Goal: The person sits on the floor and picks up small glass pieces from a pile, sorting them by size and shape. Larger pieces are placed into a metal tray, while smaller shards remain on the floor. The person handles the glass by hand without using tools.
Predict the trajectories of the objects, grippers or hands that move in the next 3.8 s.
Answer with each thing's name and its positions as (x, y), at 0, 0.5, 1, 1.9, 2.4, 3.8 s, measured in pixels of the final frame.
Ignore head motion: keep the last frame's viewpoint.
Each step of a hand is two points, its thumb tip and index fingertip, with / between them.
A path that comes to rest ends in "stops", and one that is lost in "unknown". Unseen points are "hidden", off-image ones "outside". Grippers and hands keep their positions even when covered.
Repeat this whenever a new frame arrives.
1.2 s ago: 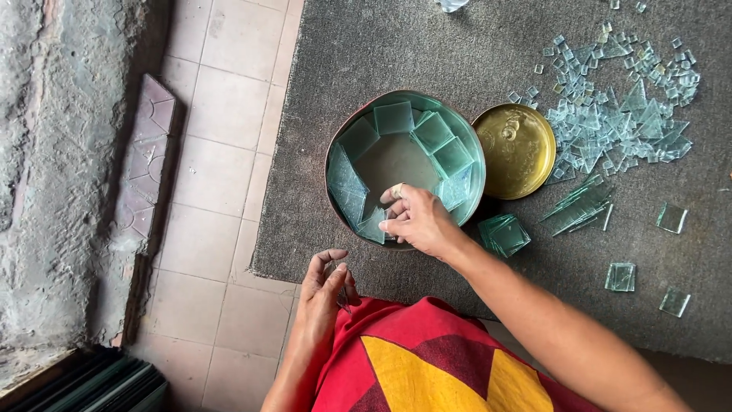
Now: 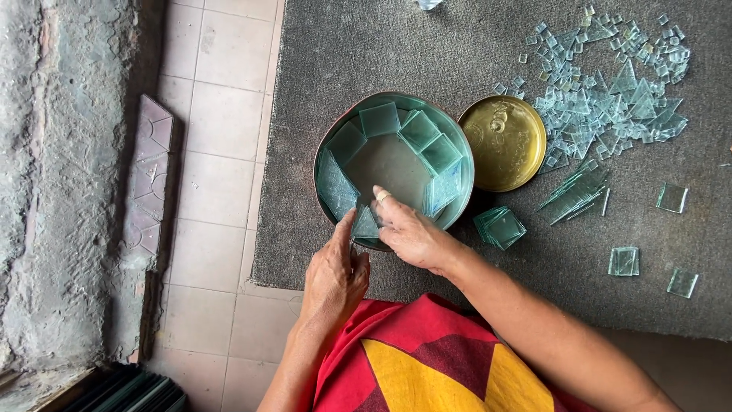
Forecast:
small stack of clear glass triangles: hidden hidden hidden (333, 259) (363, 246) (348, 247)
right hand: (385, 234)/(375, 184) (324, 171)/(314, 131) (340, 160)/(334, 128) (392, 212)/(384, 186) (382, 236)/(386, 238) (353, 270)/(357, 239)

